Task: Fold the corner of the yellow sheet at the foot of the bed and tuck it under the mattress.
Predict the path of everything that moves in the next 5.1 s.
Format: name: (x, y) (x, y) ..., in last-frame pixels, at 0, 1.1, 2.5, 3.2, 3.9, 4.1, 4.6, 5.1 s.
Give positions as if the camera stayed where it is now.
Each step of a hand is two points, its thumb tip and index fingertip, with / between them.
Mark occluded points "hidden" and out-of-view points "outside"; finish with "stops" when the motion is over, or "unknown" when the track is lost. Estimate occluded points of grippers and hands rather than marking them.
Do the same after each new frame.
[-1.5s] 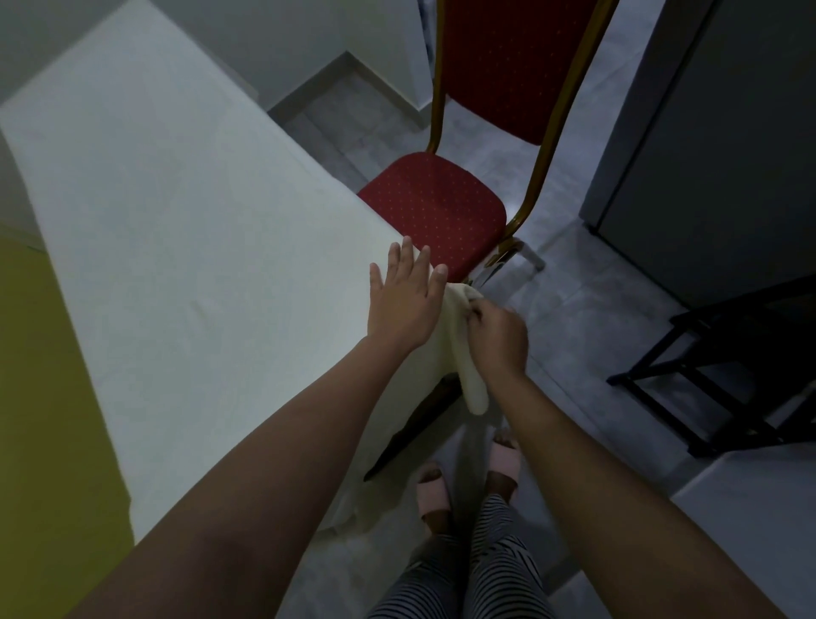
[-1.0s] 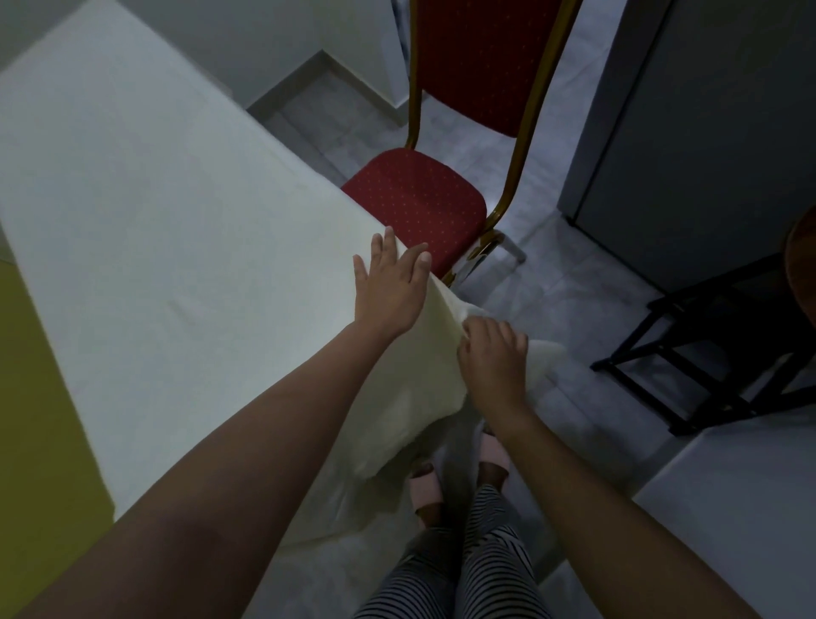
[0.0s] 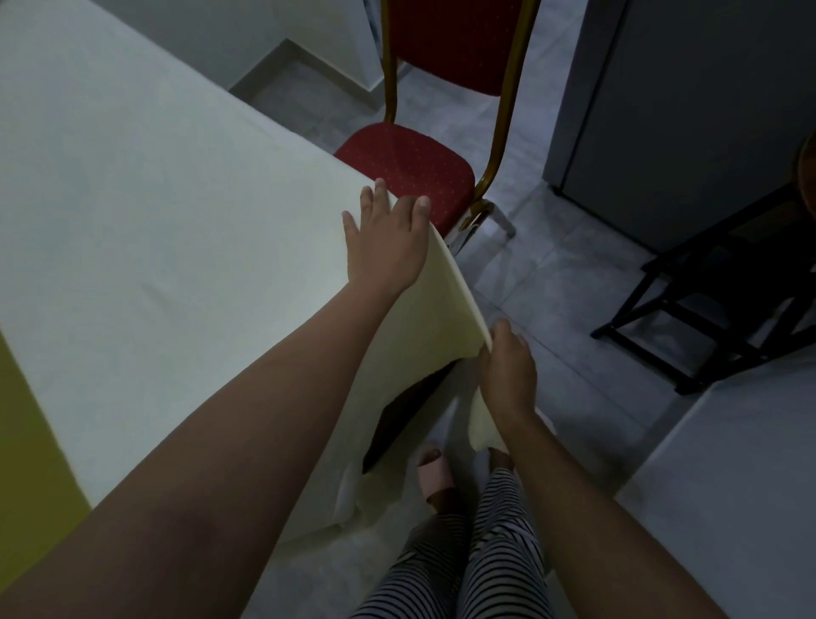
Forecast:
pale yellow sheet: (191, 236) (197, 247) (209, 252) (211, 255) (219, 258) stops
right hand: (493, 348)/(493, 341) (457, 298)/(449, 285) (481, 256)/(486, 263) (448, 320)/(455, 323) (421, 278)/(434, 248) (451, 267)/(457, 266) (472, 301)/(468, 303) (460, 349)/(459, 332)

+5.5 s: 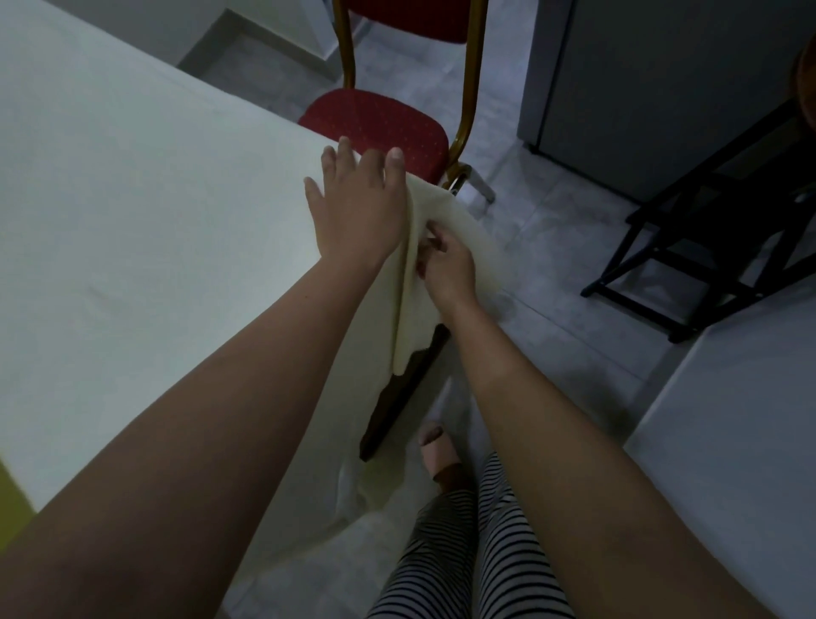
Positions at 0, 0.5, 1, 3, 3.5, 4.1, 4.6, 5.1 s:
pale yellow sheet: (172, 243) (172, 248) (172, 251) hidden hidden (58, 322) outside (15, 406)
left hand: (388, 156)/(386, 163) (387, 155)/(385, 166) (387, 156)/(386, 164) (397, 158)/(402, 170) unknown
right hand: (426, 239)/(423, 224) (501, 225)/(504, 227) (460, 277)/(462, 260) unknown

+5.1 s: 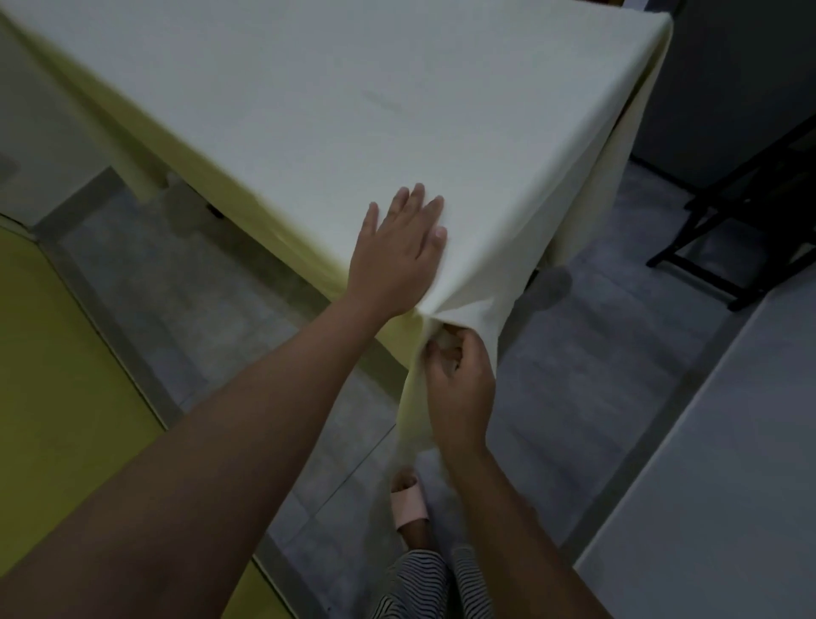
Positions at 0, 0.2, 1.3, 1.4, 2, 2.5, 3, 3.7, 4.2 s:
pale yellow sheet: (370, 128) (374, 136) (381, 161) (383, 163) (388, 157) (396, 157) (405, 177) (411, 171) (402, 164)
left hand: (436, 225)/(435, 192) (434, 226)/(433, 192) (436, 226)/(433, 193) (436, 225)/(433, 193) (438, 229)/(435, 193) (440, 229)/(435, 194) (446, 210)/(440, 201) (449, 211)/(442, 198) (478, 219)/(450, 188)
right hand: (431, 341)/(441, 337) (426, 339)/(438, 335) (458, 387)/(470, 385) (464, 392)/(473, 390) (531, 346)/(516, 347) (431, 333)/(439, 332) (453, 326)/(444, 324) (482, 376)/(497, 380) (534, 375)/(533, 367)

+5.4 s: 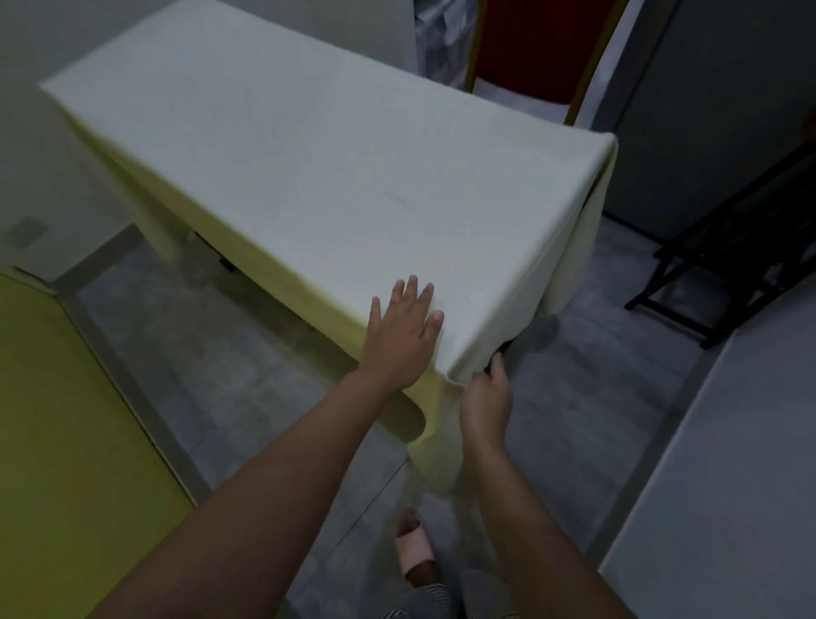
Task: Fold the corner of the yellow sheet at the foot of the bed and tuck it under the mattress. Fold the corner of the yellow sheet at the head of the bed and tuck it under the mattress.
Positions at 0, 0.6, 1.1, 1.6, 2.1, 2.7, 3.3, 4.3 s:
pale yellow sheet: (338, 185) (353, 176) (353, 176) (353, 176) (353, 176) (353, 176) (353, 176) (355, 229)
left hand: (433, 309)/(427, 282) (409, 336)/(400, 307) (347, 322)/(338, 294) (164, 265)/(157, 248) (44, 250)/(40, 241) outside outside (151, 31)/(167, 36)
right hand: (478, 370)/(491, 347) (446, 340)/(476, 302) (391, 329)/(408, 289) (212, 267)/(225, 235) (111, 241)/(124, 220) (20, 148)/(32, 131) (27, 73)/(48, 59) (153, 14)/(178, 19)

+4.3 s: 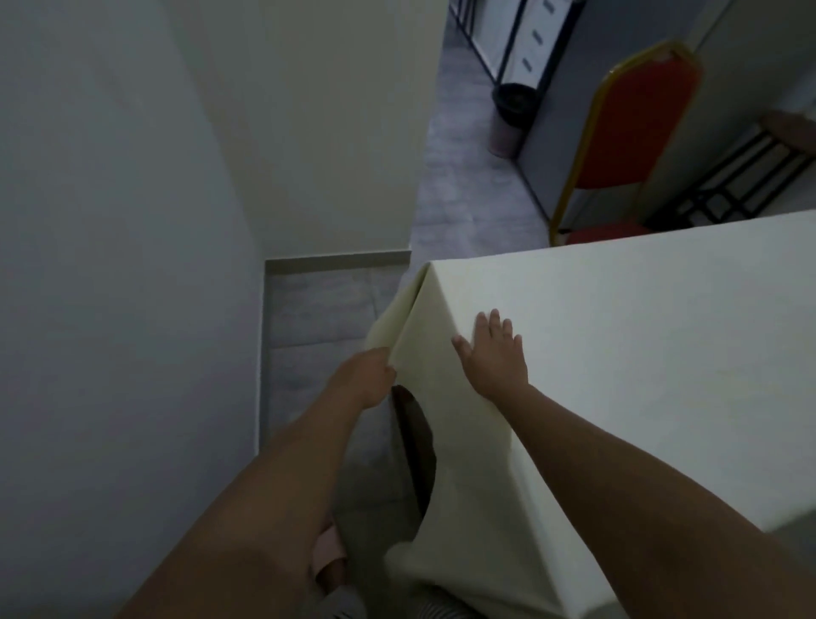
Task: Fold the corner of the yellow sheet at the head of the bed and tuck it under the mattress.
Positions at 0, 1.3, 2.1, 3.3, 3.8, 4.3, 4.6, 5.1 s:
pale yellow sheet: (625, 370) (634, 399) (619, 385) (604, 382) (599, 381) (594, 379) (605, 377) (625, 377)
left hand: (393, 363)/(385, 350) (418, 287)/(423, 287) (392, 314)/(383, 317) (400, 324)/(404, 318) unknown
right hand: (459, 334)/(485, 313) (457, 319)/(485, 311) (438, 331)/(470, 313) (436, 326)/(470, 312) (433, 329)/(465, 311) (439, 327)/(465, 311) (477, 317)/(490, 310) (509, 319)/(521, 310)

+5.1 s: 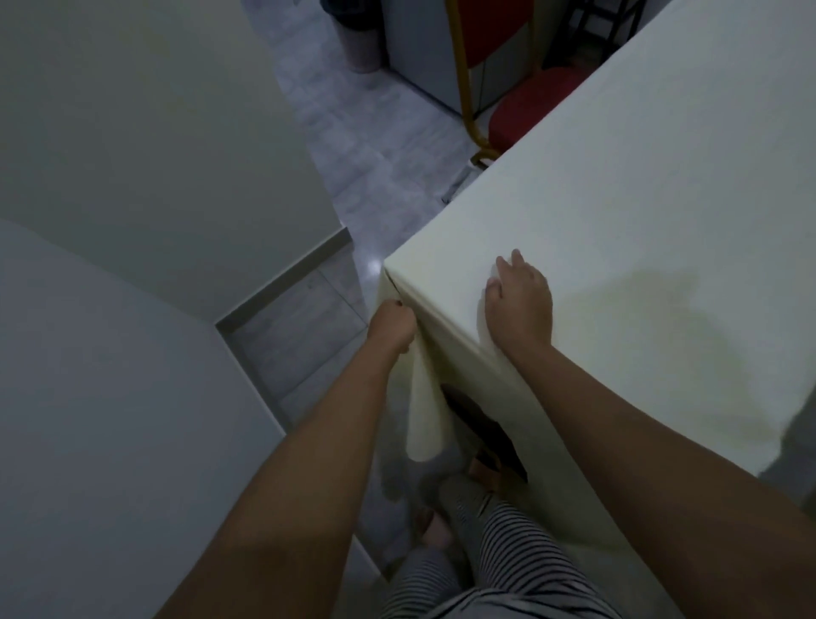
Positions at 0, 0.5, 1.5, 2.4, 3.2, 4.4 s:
pale yellow sheet: (644, 268) (681, 228) (668, 268) (670, 311) (641, 299) (639, 275)
left hand: (403, 320)/(407, 319) (506, 250)/(505, 217) (730, 504)/(765, 494) (729, 504)/(762, 500) (722, 547)/(740, 546) (748, 535)/(794, 537)
right hand: (498, 279)/(503, 259) (538, 279)/(562, 256) (647, 571)/(654, 557) (611, 610)/(602, 608) (552, 570)/(558, 575) (455, 479)/(473, 482)

